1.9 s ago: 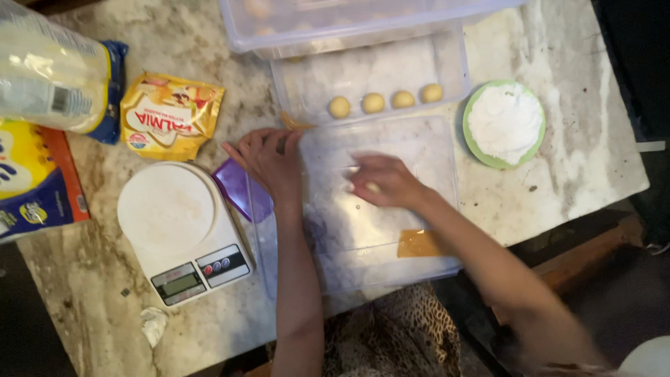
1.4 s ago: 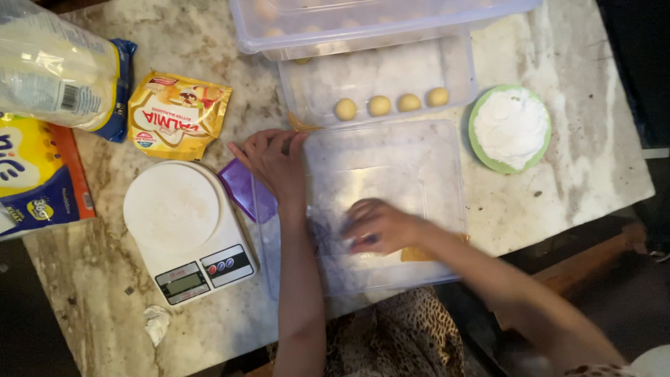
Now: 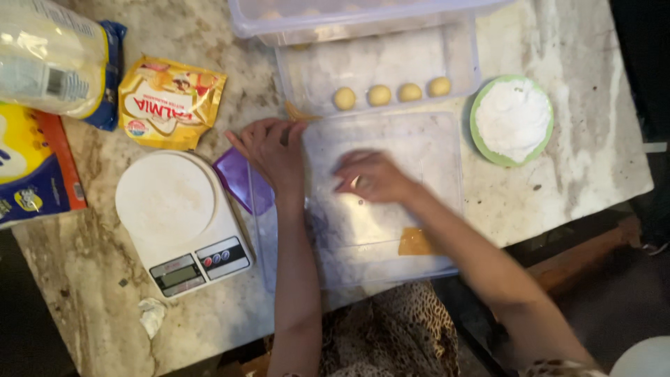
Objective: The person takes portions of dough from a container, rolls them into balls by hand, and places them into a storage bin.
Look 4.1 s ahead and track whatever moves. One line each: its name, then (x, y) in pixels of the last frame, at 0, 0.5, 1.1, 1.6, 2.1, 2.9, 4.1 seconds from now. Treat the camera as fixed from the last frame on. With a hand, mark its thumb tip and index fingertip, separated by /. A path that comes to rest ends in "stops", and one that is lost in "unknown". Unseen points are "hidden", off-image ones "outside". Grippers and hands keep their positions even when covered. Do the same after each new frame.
pale yellow dough ball: (357, 183) (347, 205) (377, 220) (375, 239) (393, 270) (403, 279) (403, 281)
left hand: (307, 125)/(292, 125) (305, 123)/(291, 124) (303, 126)/(277, 115) (374, 252)/(362, 223) (384, 270)/(382, 235) (405, 291)/(391, 248) (408, 295)/(392, 260)
right hand: (343, 192)/(337, 180) (324, 215)/(321, 203) (367, 233)/(378, 212) (390, 273)/(409, 245) (401, 282)/(404, 274) (415, 285)/(417, 280) (431, 303)/(432, 283)

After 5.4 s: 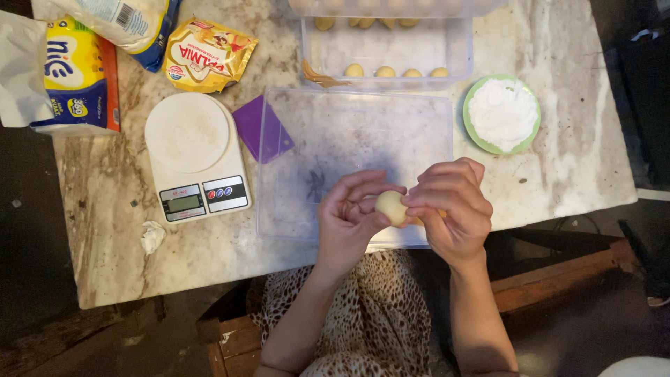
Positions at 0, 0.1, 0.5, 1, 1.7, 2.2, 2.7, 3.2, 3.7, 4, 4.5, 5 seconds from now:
pale yellow dough ball: (392, 207) (394, 207) (394, 204) (390, 199) (396, 206) (409, 190) (440, 192) (509, 133) (505, 126) (497, 116) (359, 64) (346, 66)
left hand: (392, 217)/(380, 170) (388, 215)/(385, 178) (390, 212)/(389, 183) (405, 218)/(383, 184) (397, 216)/(393, 184) (435, 224)/(397, 152) (401, 217)/(345, 147) (323, 211)/(302, 177) (310, 212)/(297, 188) (294, 210)/(289, 196) (281, 219)/(274, 210) (278, 220)/(274, 212)
right hand: (402, 204)/(404, 200) (410, 203)/(408, 199) (412, 207)/(411, 196) (402, 197)/(408, 191) (408, 203)/(408, 197) (428, 187)/(418, 173) (441, 207)/(432, 170) (508, 137)/(528, 114) (507, 135)/(520, 141) (496, 125)/(495, 113) (364, 66)/(361, 49) (326, 74)/(321, 69)

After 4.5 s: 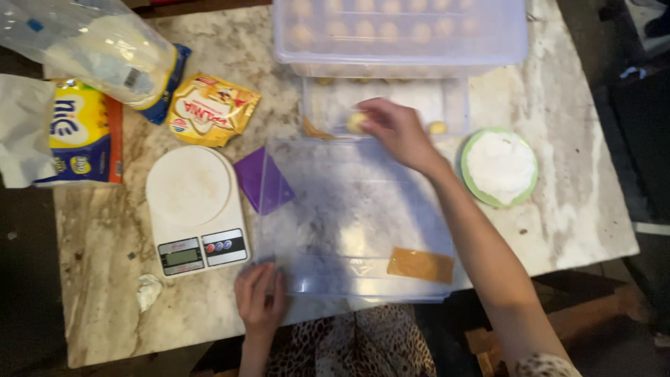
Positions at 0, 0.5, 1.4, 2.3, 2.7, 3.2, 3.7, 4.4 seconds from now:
pale yellow dough ball: (358, 123) (345, 122) (326, 120) stops
pale yellow dough ball: hidden hidden hidden (405, 98) (374, 218) hidden hidden (368, 220)
left hand: (279, 274)/(272, 267) (276, 276)/(272, 269) (319, 145)/(320, 135) (318, 148)/(323, 139) (313, 169)/(316, 158) (330, 152)/(317, 151) (321, 143)/(308, 143) (320, 143)/(309, 142)
right hand: (362, 124)/(359, 109) (325, 126)/(321, 121) (394, 77)/(399, 78) (404, 100)/(412, 96) (378, 225)/(377, 211) (356, 220)/(352, 194) (342, 238)/(351, 199) (354, 232)/(350, 232)

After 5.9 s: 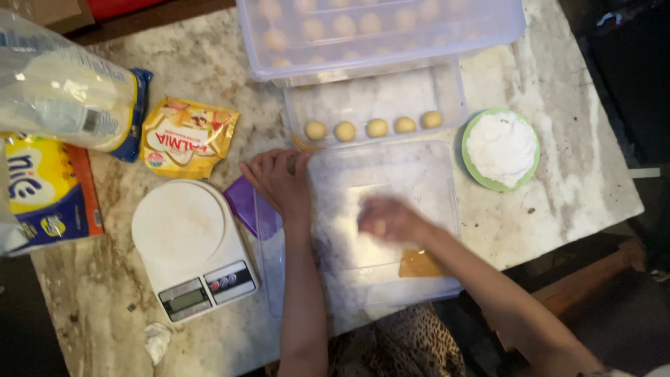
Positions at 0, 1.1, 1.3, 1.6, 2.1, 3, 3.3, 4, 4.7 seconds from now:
pale yellow dough ball: (379, 226) (373, 210) (372, 207) (360, 211) (383, 225) (375, 234) (372, 226) (366, 210) (365, 250)
right hand: (372, 233)/(366, 234) (342, 264)/(346, 262) (360, 226)/(351, 220) (346, 216)/(345, 213) (377, 237)/(368, 237) (378, 243)/(359, 243) (358, 234)/(350, 234) (348, 211)/(346, 208) (357, 263)/(364, 239)

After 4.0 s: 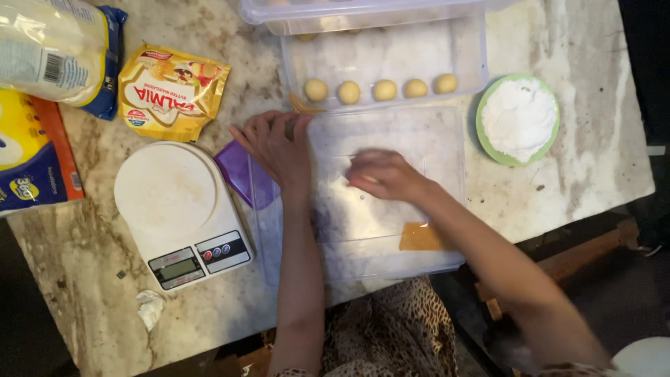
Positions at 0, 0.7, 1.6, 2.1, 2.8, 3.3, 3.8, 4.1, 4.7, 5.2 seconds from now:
pale yellow dough ball: (370, 180) (366, 221) (399, 271) (400, 282) (405, 302) (402, 306) (412, 315) (407, 308) (410, 303) (409, 295)
left hand: (313, 116)/(297, 118) (308, 116)/(291, 115) (401, 279)/(386, 241) (400, 288)/(391, 242) (408, 308)/(410, 264) (427, 321)/(404, 278) (422, 328)/(419, 275) (431, 329)/(409, 278) (416, 331)/(422, 273) (433, 315)/(412, 267)
right hand: (350, 181)/(348, 178) (357, 236)/(366, 211) (418, 293)/(421, 287) (423, 311)/(419, 298) (427, 332)/(421, 318) (424, 322)/(427, 313) (432, 349)/(424, 328) (423, 334)/(428, 310) (453, 342)/(442, 316) (427, 313)/(432, 302)

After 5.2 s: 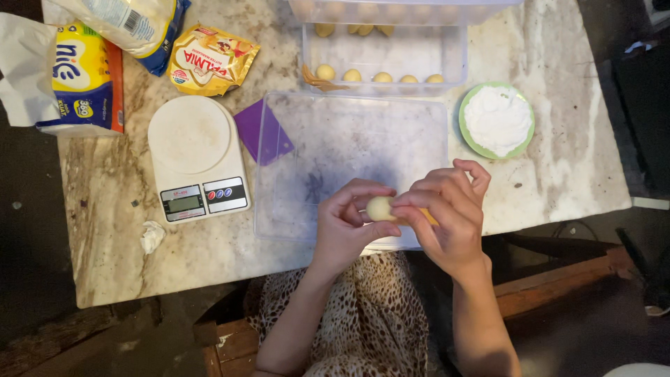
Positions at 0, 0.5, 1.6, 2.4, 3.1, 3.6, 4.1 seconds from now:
pale yellow dough ball: (381, 208) (383, 205) (498, 101) (429, 64) stops
left hand: (400, 230)/(387, 190) (399, 225)/(387, 187) (336, 215)/(331, 197) (279, 235)/(267, 226) (269, 219)/(258, 213) (273, 222)/(264, 214) (273, 222)/(267, 213)
right hand: (391, 208)/(397, 204) (402, 221)/(417, 192) (503, 104)/(501, 98) (437, 67)/(443, 69) (412, 66)/(409, 58) (377, 50)/(387, 54) (382, 38)/(390, 41)

